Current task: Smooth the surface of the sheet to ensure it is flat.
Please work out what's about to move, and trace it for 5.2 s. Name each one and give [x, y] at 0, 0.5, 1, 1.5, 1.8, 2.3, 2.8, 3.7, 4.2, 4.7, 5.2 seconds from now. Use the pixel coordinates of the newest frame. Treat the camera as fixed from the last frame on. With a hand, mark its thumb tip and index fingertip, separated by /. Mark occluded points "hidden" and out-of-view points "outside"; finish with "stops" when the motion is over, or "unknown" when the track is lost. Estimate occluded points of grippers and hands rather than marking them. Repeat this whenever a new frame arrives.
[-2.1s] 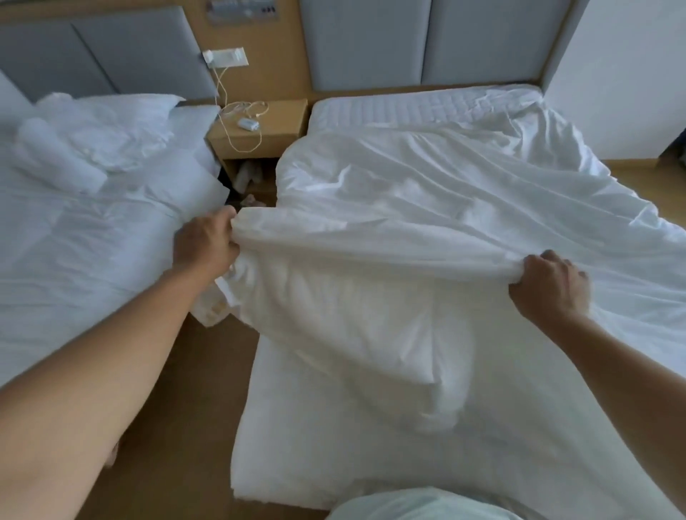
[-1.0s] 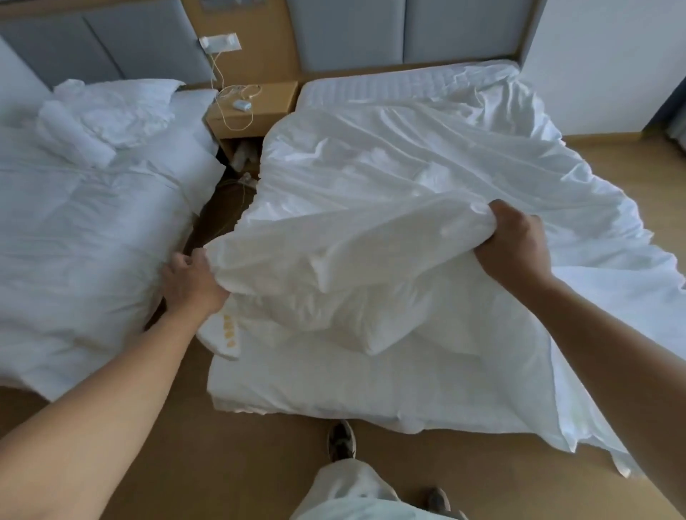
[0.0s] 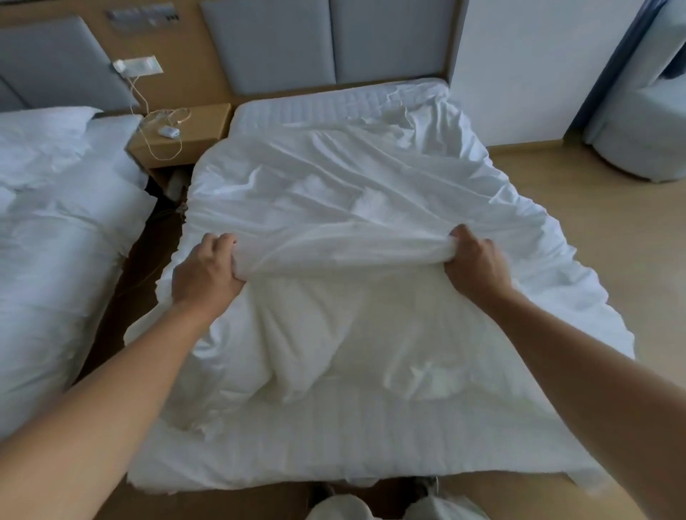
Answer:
white duvet with cover: [359, 252] [366, 249] [332, 198] [339, 227] [331, 243] [321, 283] [312, 310] [279, 291] [298, 276] [288, 142] outside
left hand: [238, 279]/[229, 249] [233, 327]/[227, 312] [234, 145]/[240, 138] [277, 250]/[275, 245] [275, 279]/[273, 277] [275, 385]/[281, 351] [249, 378]/[258, 355] [153, 326]/[154, 315] [205, 363]/[195, 343] [178, 68]/[179, 63] [157, 62]/[169, 60]
right hand: [459, 258]/[457, 243] [434, 276]/[434, 269] [424, 134]/[423, 120] [392, 260]/[396, 247] [373, 286]/[380, 278] [370, 373]/[371, 349] [387, 381]/[384, 368] [379, 326]/[376, 313] [370, 351]/[376, 338] [392, 65]/[393, 65] [361, 56]/[361, 53]

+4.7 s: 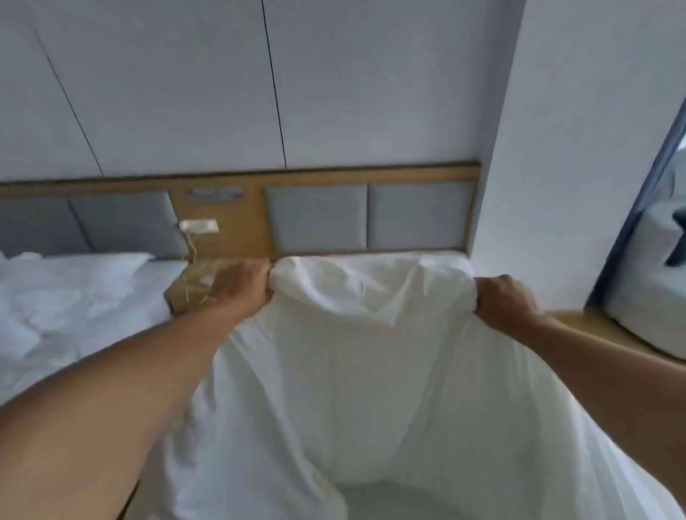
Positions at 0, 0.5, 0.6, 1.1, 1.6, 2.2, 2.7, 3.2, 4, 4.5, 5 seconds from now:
white duvet with cover: [370, 359] [344, 183] [339, 258] [333, 381] outside [398, 489] [434, 467] [583, 500] [569, 515] outside outside
left hand: [270, 281]/[270, 274] [252, 276]/[261, 271] [239, 363]/[252, 356] [186, 437]/[217, 416] outside/[301, 459] outside outside/[591, 453] outside outside outside outside
right hand: [480, 294]/[478, 291] [451, 286]/[447, 280] [454, 359]/[446, 351] [495, 430]/[483, 424] [490, 511]/[482, 500] outside [622, 510]/[609, 501] outside outside outside outside

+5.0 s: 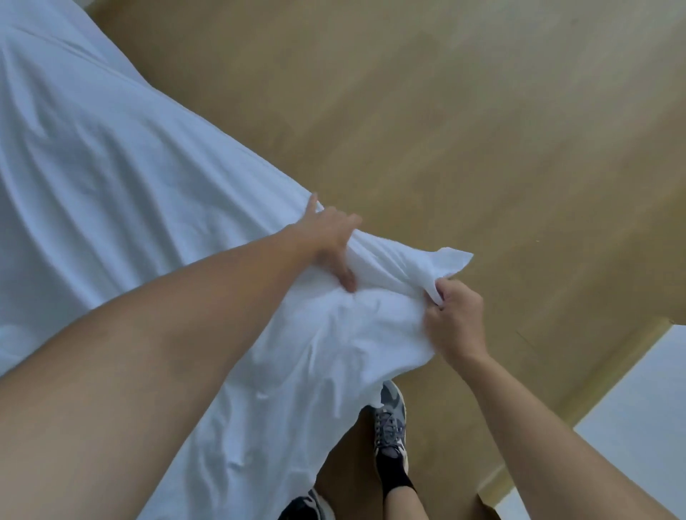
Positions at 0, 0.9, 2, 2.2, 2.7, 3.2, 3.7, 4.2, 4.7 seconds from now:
white duvet with cover: [139, 214] outside outside outside outside outside outside outside outside
left hand: [357, 293]/[354, 233] [162, 470]/[152, 408] outside outside outside outside outside outside outside
right hand: [442, 309]/[446, 311] [149, 468]/[188, 391] outside outside outside outside outside outside outside

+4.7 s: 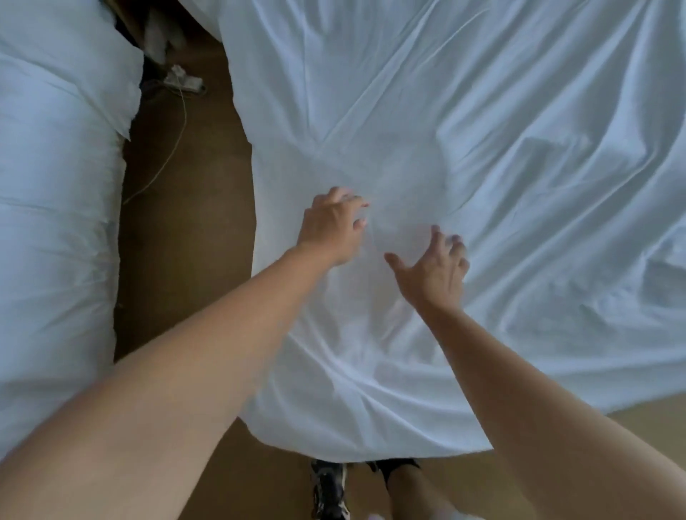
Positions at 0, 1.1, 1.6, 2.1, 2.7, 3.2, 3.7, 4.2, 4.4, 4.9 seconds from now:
white duvet with cover: [461, 182] [399, 134] [373, 131] [351, 140] [361, 141] [375, 153] [402, 164] [399, 171] [401, 150] [411, 106]
left hand: [364, 218]/[365, 199] [289, 181]/[320, 173] [255, 211]/[284, 204] [234, 172]/[252, 193] [269, 183]/[298, 203] [266, 235]/[285, 227] [365, 208]/[392, 173] [372, 177]/[371, 160] [350, 182]/[358, 159] [373, 169]/[404, 171]
right hand: [387, 254]/[437, 229] [330, 251]/[342, 246] [269, 245]/[328, 235] [284, 265]/[288, 263] [282, 251]/[303, 251] [263, 326]/[314, 318] [351, 241]/[386, 288] [400, 221]/[394, 246] [395, 245]/[383, 267] [375, 172]/[409, 183]

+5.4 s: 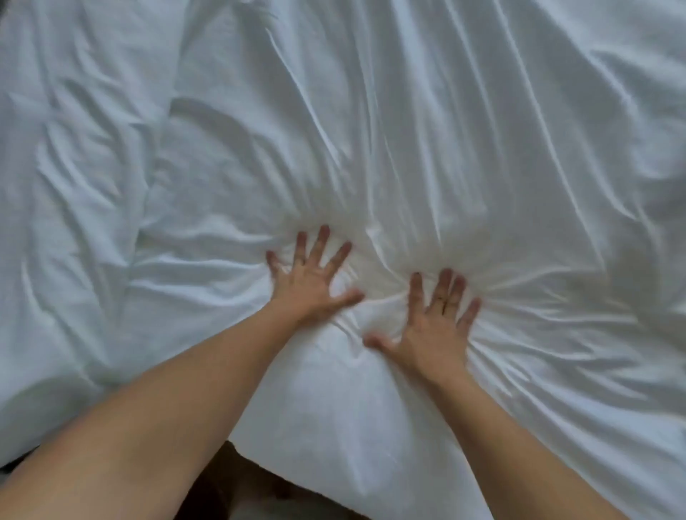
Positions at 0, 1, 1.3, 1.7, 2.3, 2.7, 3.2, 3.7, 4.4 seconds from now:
white duvet with cover: [364, 204] [95, 104] [30, 98] [23, 78] outside outside outside [17, 130] [38, 73]
left hand: [364, 290]/[345, 238] [8, 208]/[22, 205] outside outside outside outside outside outside outside
right hand: [367, 336]/[424, 274] [14, 161]/[77, 158] [3, 119]/[17, 117] outside/[31, 114] outside outside/[3, 113] outside outside outside

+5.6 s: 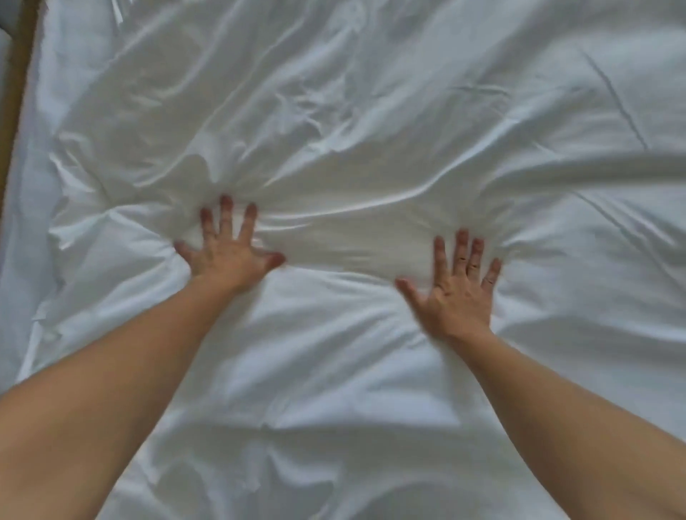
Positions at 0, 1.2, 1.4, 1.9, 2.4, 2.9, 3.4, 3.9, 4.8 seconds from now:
white duvet with cover: [375, 236] outside outside outside outside outside outside outside outside
left hand: [280, 252]/[247, 206] outside outside outside outside/[574, 512] outside outside outside outside
right hand: [402, 277]/[445, 237] outside outside outside outside outside outside outside outside

